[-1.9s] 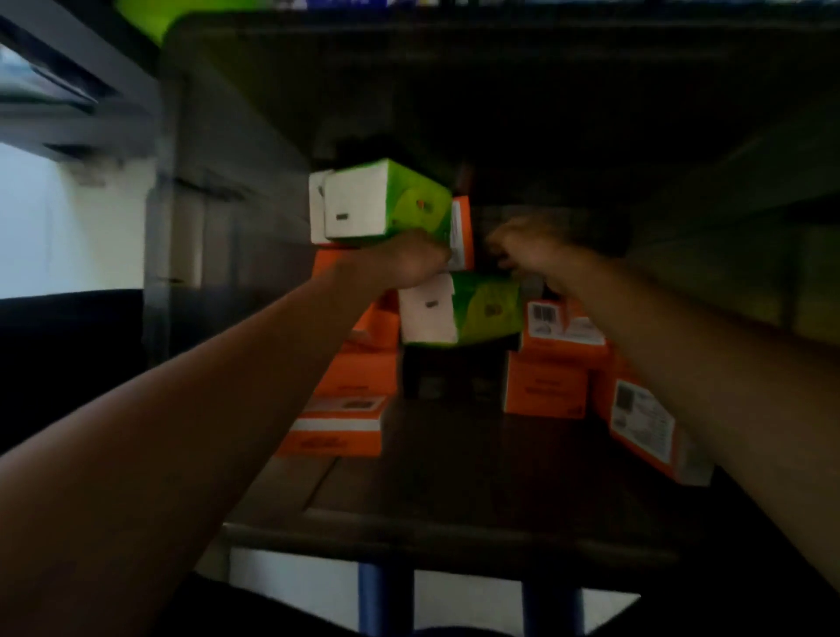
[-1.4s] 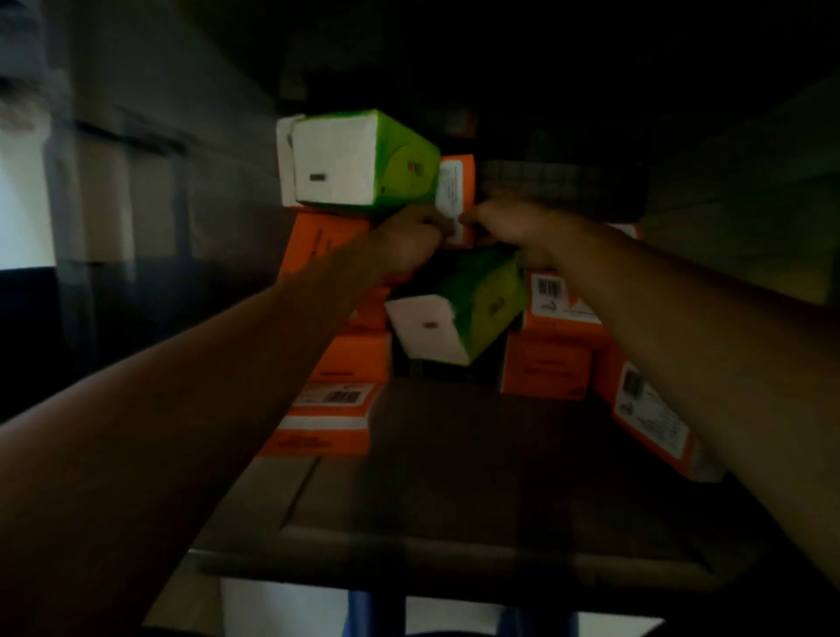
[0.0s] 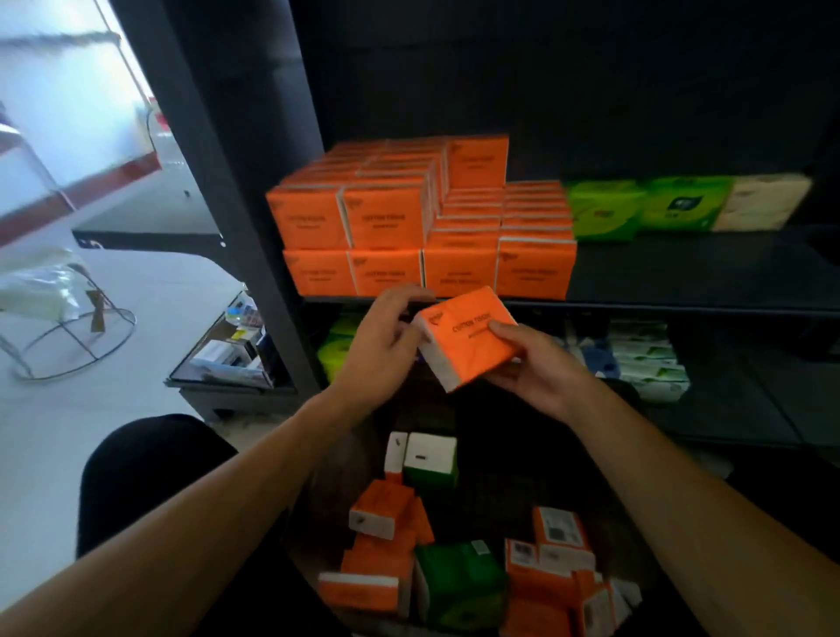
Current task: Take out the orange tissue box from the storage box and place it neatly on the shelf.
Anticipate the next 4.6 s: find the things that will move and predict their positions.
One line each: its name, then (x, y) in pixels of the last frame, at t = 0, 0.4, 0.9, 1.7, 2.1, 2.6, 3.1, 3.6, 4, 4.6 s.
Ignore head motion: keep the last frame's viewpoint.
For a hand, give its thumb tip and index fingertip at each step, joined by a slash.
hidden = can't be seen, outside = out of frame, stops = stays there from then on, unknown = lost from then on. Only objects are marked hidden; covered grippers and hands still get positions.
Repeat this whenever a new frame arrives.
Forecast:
orange tissue pack: (466, 336) (477, 225) (488, 163) (478, 163) stops
orange tissue pack: (385, 218) (385, 218) (385, 218) (385, 218) (385, 218) (385, 218) (385, 218) (385, 218) (375, 529) (412, 481)
left hand: (423, 319)/(438, 294) (449, 229)/(438, 212) (459, 157)/(455, 122) (488, 197)/(475, 170) (495, 195)/(479, 175) (487, 192)/(498, 193) (430, 344)/(445, 344) (405, 486)/(412, 492) (384, 512)/(386, 509) (416, 451)/(412, 456)
right hand: (487, 324)/(483, 323) (503, 218)/(507, 216) (503, 163)/(508, 163) (491, 171)/(500, 168) (497, 174)/(503, 171) (509, 187)/(504, 184) (470, 334)/(471, 336) (431, 488)/(432, 488) (403, 511)/(401, 518) (419, 458)/(423, 461)

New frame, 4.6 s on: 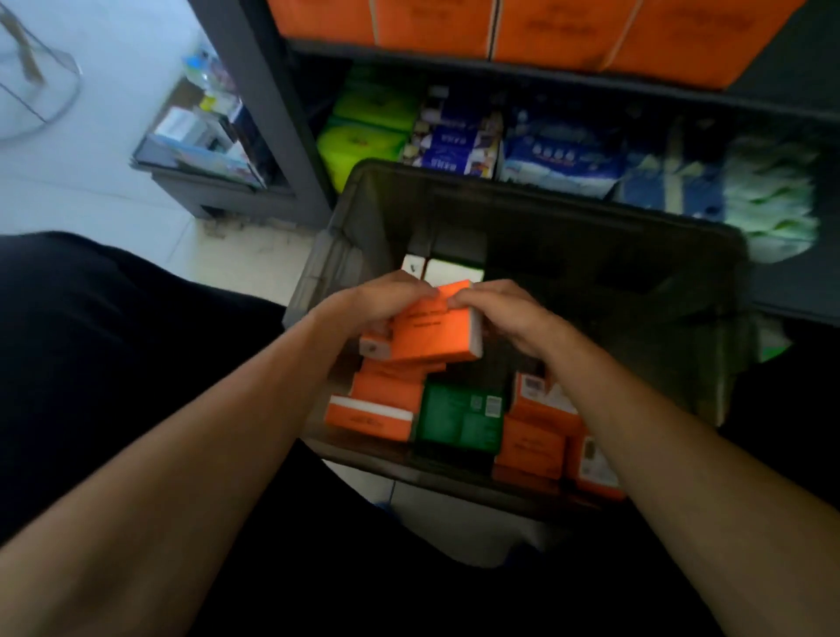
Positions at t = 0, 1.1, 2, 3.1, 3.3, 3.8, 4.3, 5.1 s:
orange tissue pack: (434, 326) outside outside stops
orange tissue pack: (377, 343) (377, 343) (377, 343) (377, 343) (402, 333) (410, 329) (465, 286) outside
left hand: (442, 293)/(436, 297) outside outside (399, 324)/(408, 325) (400, 348)/(402, 333) (427, 360)/(425, 324) (449, 281)/(441, 295) outside
right hand: (446, 303)/(450, 306) outside outside (442, 334)/(439, 338) (424, 338)/(424, 346) (410, 337)/(405, 341) (480, 303)/(475, 305) (693, 46)/outside

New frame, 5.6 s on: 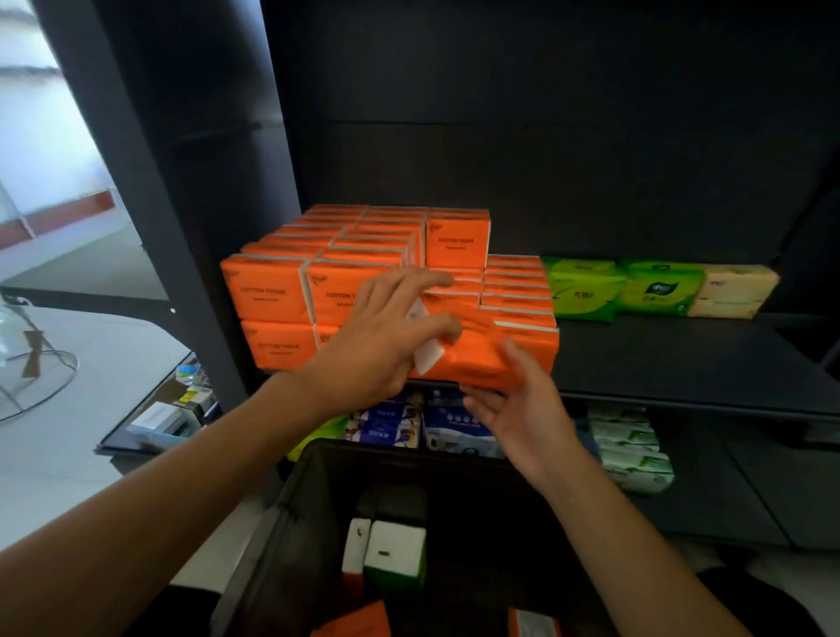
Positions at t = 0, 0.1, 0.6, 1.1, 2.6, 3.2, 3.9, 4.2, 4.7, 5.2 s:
orange tissue pack: (462, 345) (462, 328) (475, 257) (462, 255) (461, 240) stops
orange tissue pack: (357, 623) (357, 623) (357, 623) (357, 623) (357, 623) (357, 623) (359, 633) (360, 633) (364, 606) (414, 492)
left hand: (417, 346)/(452, 328) (432, 343)/(463, 318) (439, 238)/(458, 206) (446, 244)/(455, 215) (428, 401)/(445, 404) (388, 594)/(401, 597) outside/(343, 618) outside (360, 591)/(356, 556) (385, 490)/(381, 465)
right hand: (508, 336)/(484, 339) (490, 337)/(487, 332) (488, 263)/(503, 245) (470, 257)/(487, 240) (457, 390)/(450, 390) (436, 591)/(431, 590) outside outside (383, 593)/(387, 574) (436, 490)/(449, 477)

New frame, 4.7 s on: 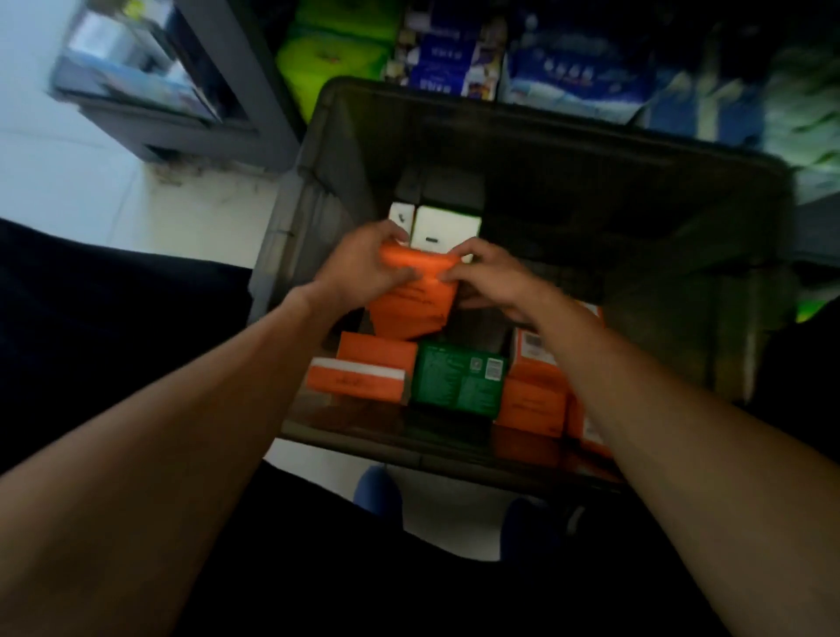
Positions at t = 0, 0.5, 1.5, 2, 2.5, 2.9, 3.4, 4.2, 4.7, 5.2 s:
orange tissue pack: (417, 286) (534, 155) hidden outside outside outside outside stops
left hand: (412, 273)/(405, 239) (473, 138)/(464, 99) unknown
right hand: (438, 277)/(443, 260) (562, 143)/(577, 130) outside outside outside outside outside (588, 202)/(576, 206) (490, 329)/(484, 326) (574, 345)/(580, 335)

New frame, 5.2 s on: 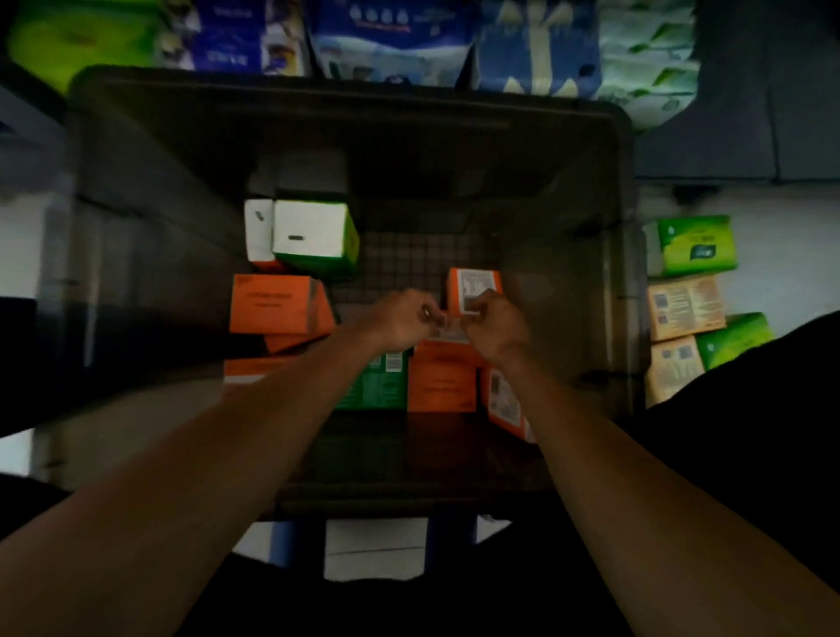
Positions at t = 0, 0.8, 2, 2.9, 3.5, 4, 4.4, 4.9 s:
orange tissue pack: (474, 293) (445, 293) hidden hidden hidden hidden hidden hidden
left hand: (433, 323)/(442, 321) (432, 284)/(434, 283) unknown
right hand: (462, 318)/(470, 304) (439, 307)/(455, 283) unknown

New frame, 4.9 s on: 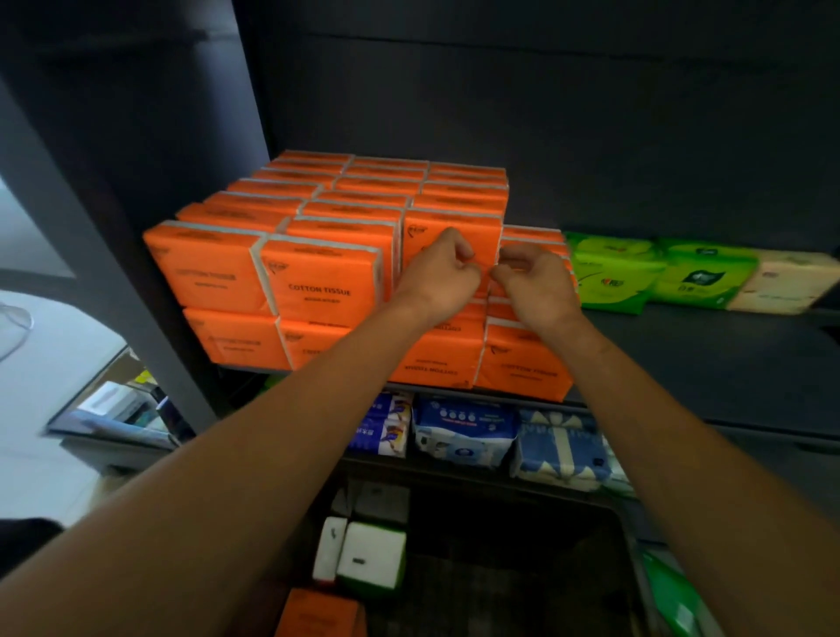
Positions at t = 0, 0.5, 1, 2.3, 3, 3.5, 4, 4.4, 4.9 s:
orange tissue pack: outside outside outside outside outside (454, 630) (409, 609) (429, 500) (473, 347)
left hand: (472, 265)/(478, 257) (469, 305)/(490, 307) (405, 564)/(425, 571) outside outside/(460, 629) (425, 594)/(420, 534) (388, 488)/(383, 448) (381, 447)/(372, 403) (431, 372)/(419, 306)
right hand: (494, 268)/(492, 254) (520, 314)/(501, 310) (470, 589)/(462, 601) outside outside/(486, 608) (470, 592)/(482, 561) (446, 505)/(464, 455) (479, 407)/(486, 378) (500, 316)/(525, 288)

